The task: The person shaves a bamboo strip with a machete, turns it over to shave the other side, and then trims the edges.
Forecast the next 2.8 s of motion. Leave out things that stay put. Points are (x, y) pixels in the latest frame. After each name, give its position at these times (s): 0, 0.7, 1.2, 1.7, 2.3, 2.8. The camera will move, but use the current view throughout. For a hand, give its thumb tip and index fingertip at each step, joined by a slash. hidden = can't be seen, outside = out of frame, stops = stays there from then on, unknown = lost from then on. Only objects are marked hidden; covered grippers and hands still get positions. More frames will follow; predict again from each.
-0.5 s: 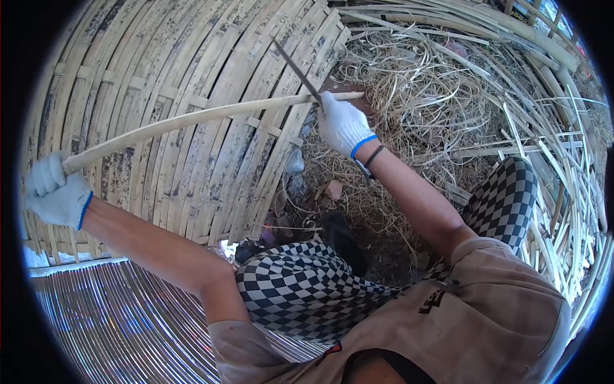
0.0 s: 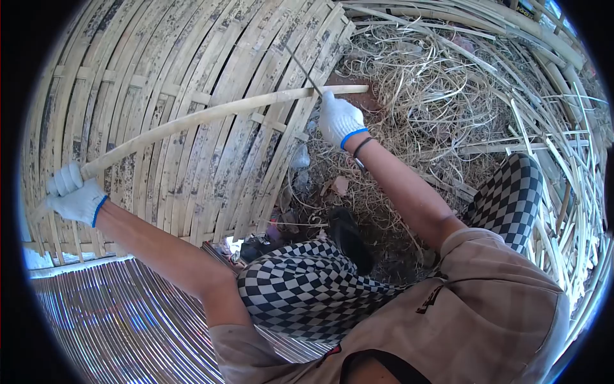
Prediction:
long bamboo strip: (206, 115) (213, 118) (200, 113) (148, 107) (179, 155) (215, 202)
machete: (318, 91) (350, 92) (380, 102) (388, 131) stops
left hand: (44, 196)/(62, 197) (34, 194)/(52, 199) (34, 190)/(52, 193) (50, 267)/(58, 261) (57, 270)/(60, 253) (73, 304)/(75, 291)
right hand: (326, 113)/(327, 104) (354, 107)/(359, 105) (381, 120)/(384, 116) (388, 97)/(392, 98) (490, 58)/(460, 61) (456, 65)/(436, 62)

